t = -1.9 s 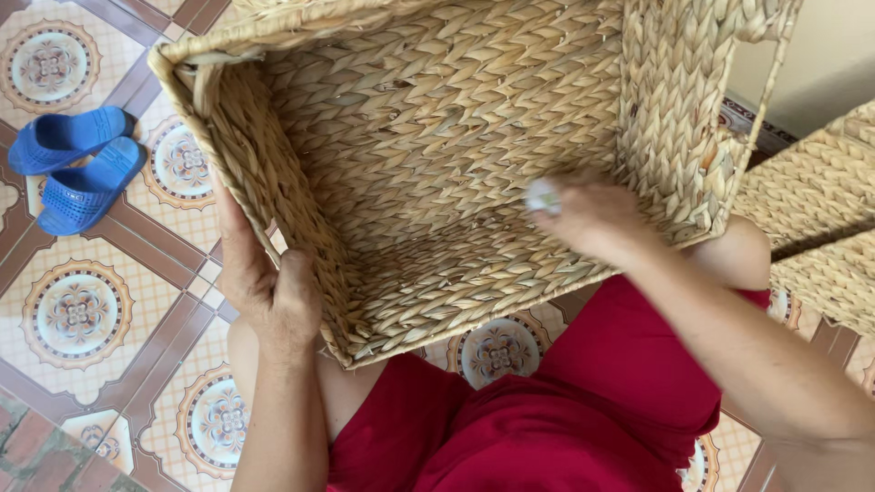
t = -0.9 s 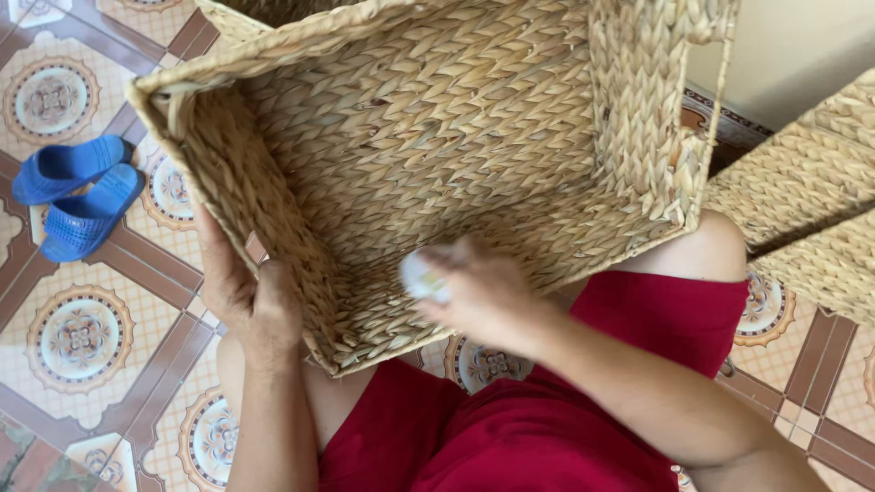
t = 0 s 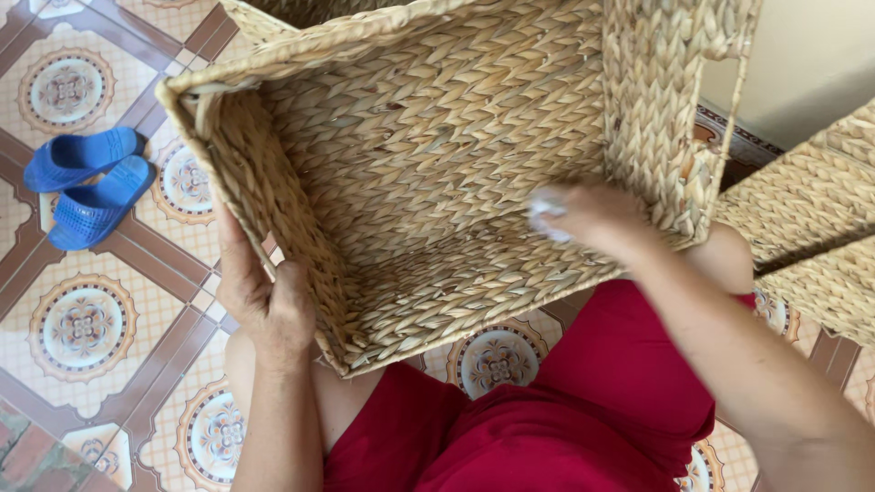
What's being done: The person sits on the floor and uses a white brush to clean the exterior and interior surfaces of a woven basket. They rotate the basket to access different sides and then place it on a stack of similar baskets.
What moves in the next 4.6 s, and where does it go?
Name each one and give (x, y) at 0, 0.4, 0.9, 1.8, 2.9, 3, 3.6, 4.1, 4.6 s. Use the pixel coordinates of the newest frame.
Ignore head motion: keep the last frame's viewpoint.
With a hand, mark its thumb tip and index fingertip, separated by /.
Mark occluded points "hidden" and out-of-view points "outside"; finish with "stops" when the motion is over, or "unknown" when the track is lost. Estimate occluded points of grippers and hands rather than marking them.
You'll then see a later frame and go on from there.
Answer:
large woven basket: (448, 164) (458, 166) (459, 164) (467, 161) (457, 165) (456, 168) (464, 157) (438, 179) (438, 155)
white scrub brush: (551, 215) (449, 237) (531, 221) (410, 288) (549, 231) (592, 214) (550, 216) (682, 162) (582, 349)
left hand: (285, 263)/(224, 186) (289, 263)/(225, 185) (289, 264)/(229, 188) (287, 262)/(226, 185) (290, 266)/(229, 188) (290, 263)/(230, 189) (300, 273)/(232, 203) (279, 309)/(239, 242) (159, 33)/outside
right hand: (535, 223)/(531, 211) (446, 251)/(454, 242) (509, 233)/(511, 208) (415, 302)/(409, 279) (541, 243)/(530, 222) (570, 228)/(569, 204) (535, 247)/(538, 207) (693, 175)/(713, 122) (591, 375)/(601, 318)

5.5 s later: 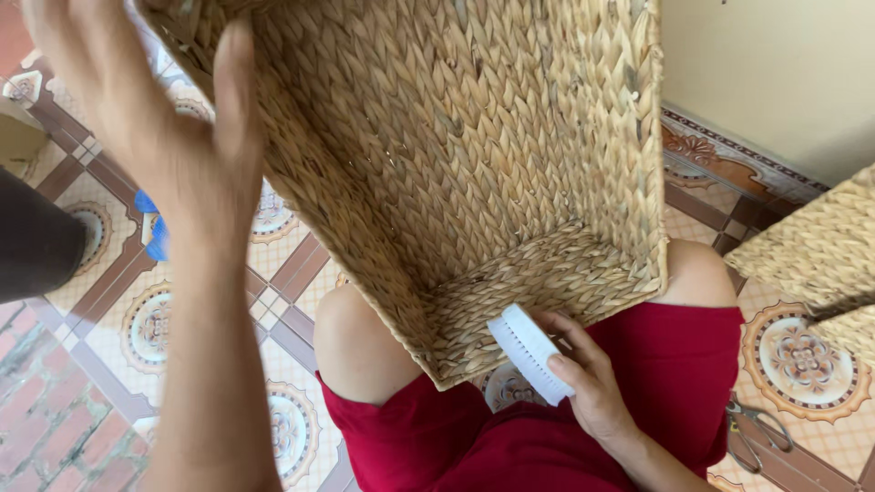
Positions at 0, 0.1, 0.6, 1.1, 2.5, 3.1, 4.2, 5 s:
large woven basket: (458, 164) (452, 170) (447, 178) (439, 176) (441, 188) (423, 164) (423, 155) (413, 159)
white scrub brush: (532, 354) (529, 360) (448, 276) (550, 225) (526, 279) (529, 269) (502, 253) (531, 287)
left hand: (260, 82)/(178, 20) (309, 174)/(178, 119) (381, 284)/(324, 237) (379, 295)/(327, 242) (376, 294)/(318, 240) (372, 296)/(315, 240) (375, 290)/(319, 243) (382, 307)/(339, 268)
right hand: (552, 362)/(540, 319) (547, 365)/(533, 324) (451, 292)/(450, 262) (534, 251)/(551, 221) (514, 312)/(523, 266) (517, 308)/(526, 264) (498, 279)/(503, 244) (544, 308)/(551, 260)

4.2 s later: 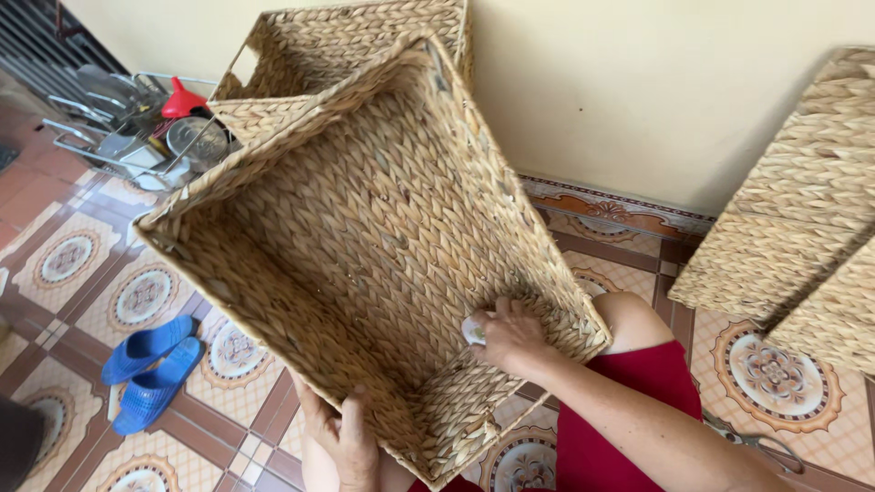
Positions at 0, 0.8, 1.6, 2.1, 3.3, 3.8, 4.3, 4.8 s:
large woven basket: (383, 260) (376, 263) (385, 275) (385, 312) (380, 67) (370, 52) (369, 57) (323, 53)
white scrub brush: (476, 329) (501, 358) (527, 459) hidden (474, 50) (476, 11) (469, 13) (280, 102)
left hand: (357, 390)/(300, 356) (369, 406)/(322, 376) (362, 423)/(302, 380) (326, 481)/(267, 422) (240, 46)/(187, 31) (207, 73)/(217, 86) (223, 28)/(208, 42) outside
right hand: (476, 355)/(475, 321) (517, 376)/(514, 329) (548, 445)/(515, 418) outside/(511, 487) (529, 7)/(462, 11) outside outside (325, 94)/(320, 46)

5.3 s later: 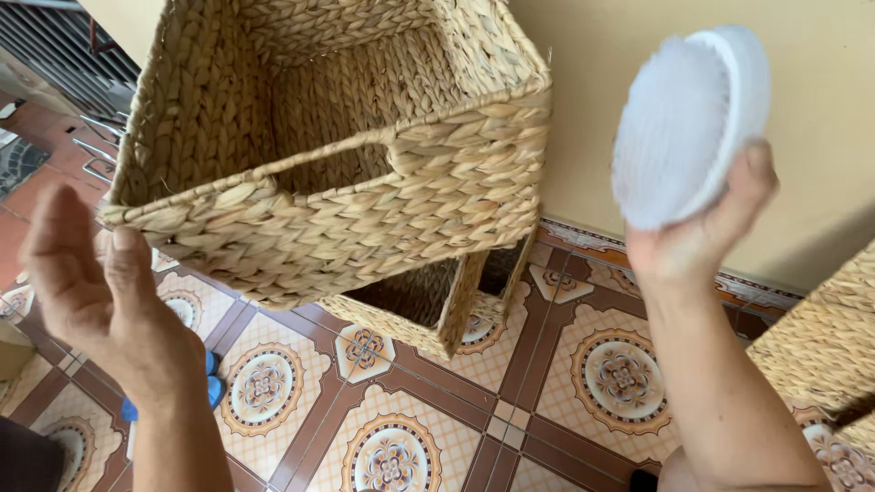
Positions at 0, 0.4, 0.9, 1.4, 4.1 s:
large woven basket: (342, 137) (345, 136) (329, 142) (288, 158) (302, 138)
white scrub brush: (688, 127) (569, 164) (551, 129) (536, 182) (488, 262)
left hand: (127, 229)/(86, 191) (267, 163)/(179, 125) (217, 105)/(227, 177) (39, 126)/(108, 186) unknown
right hand: (724, 164)/(667, 99) (599, 148)/(565, 132) (569, 109)/(533, 98) (569, 167)/(528, 148) (508, 237)/(468, 236)

